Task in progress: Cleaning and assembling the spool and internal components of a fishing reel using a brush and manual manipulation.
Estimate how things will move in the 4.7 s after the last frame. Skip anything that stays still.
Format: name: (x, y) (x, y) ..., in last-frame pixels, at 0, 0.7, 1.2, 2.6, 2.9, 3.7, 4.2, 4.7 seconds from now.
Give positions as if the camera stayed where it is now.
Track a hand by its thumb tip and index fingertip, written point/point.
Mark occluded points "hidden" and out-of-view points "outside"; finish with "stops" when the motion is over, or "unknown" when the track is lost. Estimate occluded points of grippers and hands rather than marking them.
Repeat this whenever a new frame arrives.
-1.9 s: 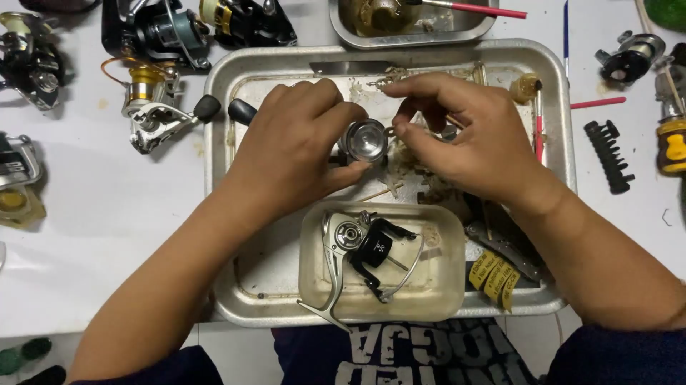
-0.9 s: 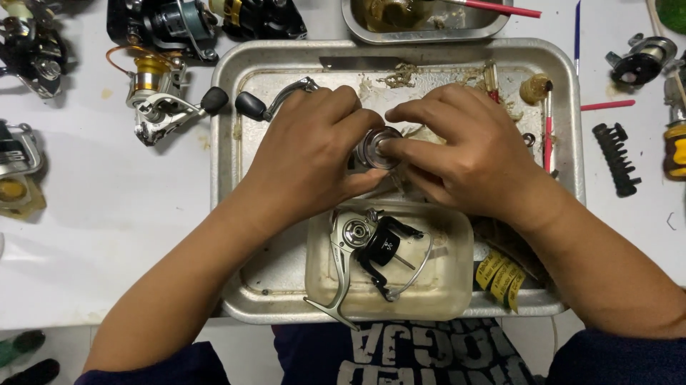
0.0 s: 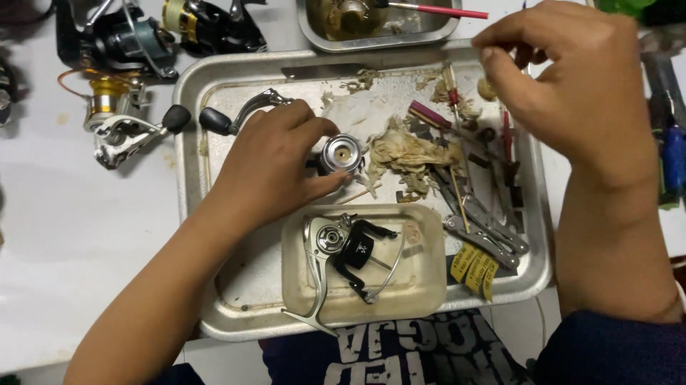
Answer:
pink-handled brush: (506, 130) (505, 104) (546, 53) (516, 65) (513, 69) (460, 95) (456, 100) (473, 90)
grey metal washer: hidden hidden (378, 59) (375, 70) (375, 69) (383, 79) (388, 83) (389, 86)
left hand: (344, 177)/(332, 135) (348, 84)/(378, 61) (375, 70)/(378, 45) (373, 82)/(380, 59) (379, 87)/(381, 54) (382, 97)/(387, 64) (385, 97)/(393, 69) (388, 102)/(392, 73)
right hand: (491, 42)/(478, 44) (504, 116)/(523, 119) (540, 48)/(532, 43) (510, 74)/(502, 61) (495, 75)/(496, 63) (445, 100)/(446, 92) (438, 106)/(439, 99) (460, 90)/(457, 90)

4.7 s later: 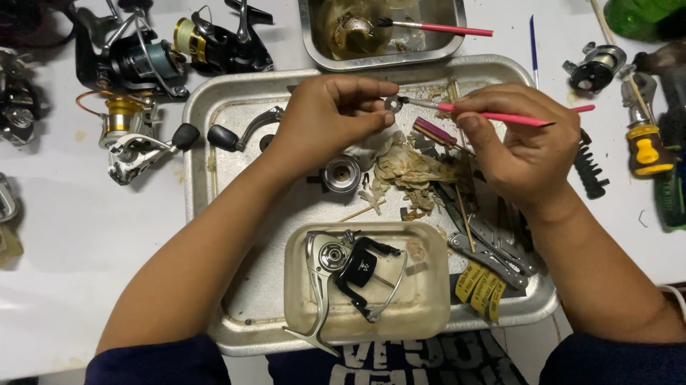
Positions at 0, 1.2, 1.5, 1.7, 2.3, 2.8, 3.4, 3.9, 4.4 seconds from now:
pink-handled brush: (475, 112) (501, 88) (480, 97) (471, 99) (460, 111) (507, 128) (492, 139) (495, 131) (571, 88)
grey metal washer: (392, 105) (393, 103) (396, 94) (410, 106) (430, 127) (393, 108) (397, 115) (400, 117) (349, 95)
left hand: (391, 121)/(396, 92) (390, 119)/(395, 93) (397, 114)/(397, 89) (410, 126)/(413, 102) (427, 160)/(425, 131) (393, 131)/(396, 100) (397, 135)/(398, 107) (398, 140)/(401, 109) (348, 114)/(363, 92)
right hand: (462, 111)/(460, 110) (489, 91)/(477, 84) (462, 106)/(455, 100) (449, 112)/(456, 105) (430, 130)/(448, 124) (500, 129)/(488, 126) (471, 139)/(467, 134) (479, 129)/(470, 123) (579, 84)/(566, 74)

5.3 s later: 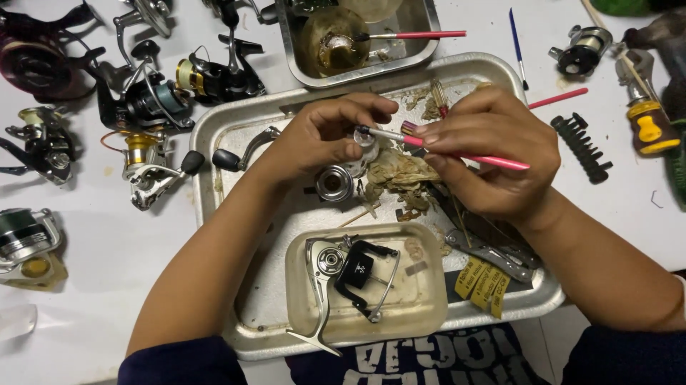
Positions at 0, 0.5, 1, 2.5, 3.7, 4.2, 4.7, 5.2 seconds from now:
pink-handled brush: (444, 149) (456, 157) (499, 111) (494, 69) hidden (535, 36) (527, 42) (533, 51)
grey metal washer: (363, 136) (367, 139) (343, 118) (373, 140) hidden (287, 176) (359, 87) (331, 81)
left hand: (363, 152)/(372, 128) (365, 155)/(374, 130) (344, 133)/(349, 112) (375, 157)/(368, 132) (262, 231)/(264, 227) (284, 182)/(280, 177) (356, 90)/(356, 84) (333, 94)/(327, 68)
right hand: (427, 149)/(431, 142) (440, 155)/(441, 152) (493, 111)/(496, 116) (485, 77)/(478, 68) (564, 53)/(538, 42) (542, 42)/(524, 37) (510, 38)/(501, 35) (518, 44)/(520, 68)

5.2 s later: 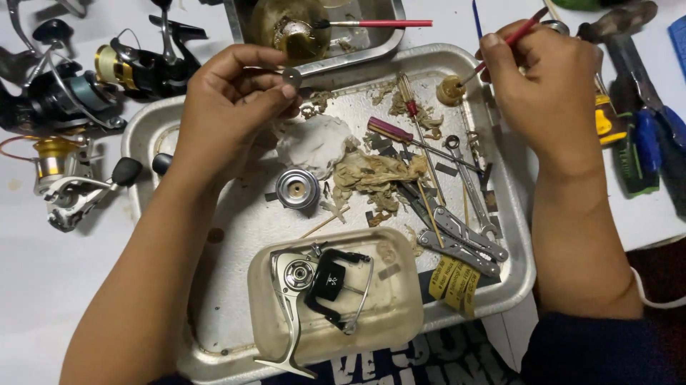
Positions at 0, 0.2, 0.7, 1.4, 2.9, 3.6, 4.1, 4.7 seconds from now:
pink-handled brush: (502, 47) (493, 51) (519, 39) (409, 120) (418, 122) (403, 128) (412, 127) (416, 92)
grey metal washer: (290, 78) (296, 84) (310, 93) (333, 108) (341, 115) (337, 113) (339, 114) (345, 116)
left hand: (294, 93)/(285, 62) (296, 95)/(295, 69) (309, 108)/(308, 79) (333, 122)/(335, 95) (338, 131)/(341, 102) (336, 131)/(338, 102) (337, 131)/(339, 102) (345, 135)/(335, 88)
right hand: (488, 39)/(489, 64) (478, 44)/(480, 65) (510, 24)/(497, 44) (397, 121)/(387, 113) (404, 122)/(395, 118) (395, 127)/(384, 120) (403, 124)/(393, 122) (403, 111)/(393, 100)

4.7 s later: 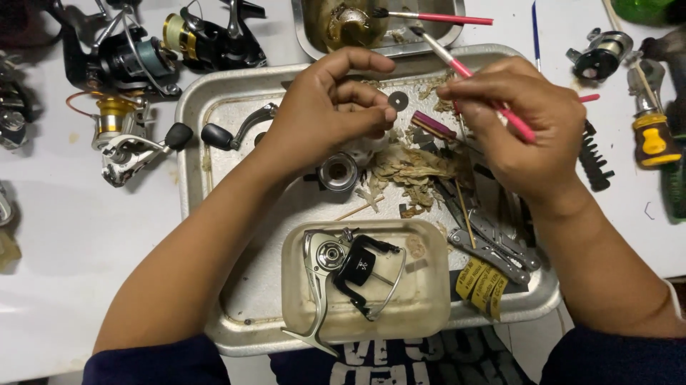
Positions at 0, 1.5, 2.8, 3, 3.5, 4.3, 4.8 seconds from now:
pink-handled brush: (475, 83) (527, 87) (489, 127) (495, 129) (495, 125) (502, 125) (502, 126)
grey metal washer: (398, 101) (379, 86) (391, 111) (392, 110) (395, 118) stops
left hand: (396, 119)/(392, 72) (381, 110)/(384, 73) (388, 125)/(394, 94) (387, 125)/(393, 95) (390, 132)/(395, 106) stops
right hand: (459, 101)/(449, 89) (515, 110)/(516, 74) (476, 131)/(457, 124) (478, 132)/(460, 125) (480, 129)/(462, 129) (487, 121)/(467, 126) (485, 124)/(464, 129)

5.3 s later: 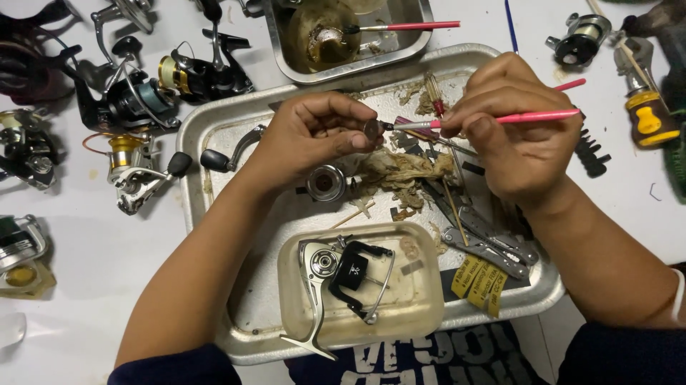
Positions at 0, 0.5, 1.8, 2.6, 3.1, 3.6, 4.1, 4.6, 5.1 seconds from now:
silver reel spool: (326, 184) (326, 184) (326, 184) (326, 184) (326, 184) (326, 184) (326, 184) (329, 163) (364, 121)
pink-handled brush: (480, 121) (460, 133) (538, 74) (529, 71) (526, 48) (488, 111) (468, 102) stops
grey metal washer: (372, 129) (371, 130) (327, 179) (323, 180) (323, 180) (323, 180) (323, 180) (324, 164) hidden
left hand: (366, 144)/(370, 117) (366, 142)/(371, 115) (329, 187)/(316, 177) (296, 176)/(286, 164) (315, 200)/(300, 115) (330, 214)/(323, 119) (281, 154)/(263, 94) (273, 152)/(263, 116) (333, 147)/(332, 117)
right hand: (468, 114)/(447, 128) (441, 130)/(427, 134) (554, 66)/(525, 72) (558, 66)/(524, 72) (508, 59)/(498, 37) (488, 142)/(482, 117) (377, 185)/(366, 134) (333, 188)/(318, 142) (371, 137)/(339, 105)

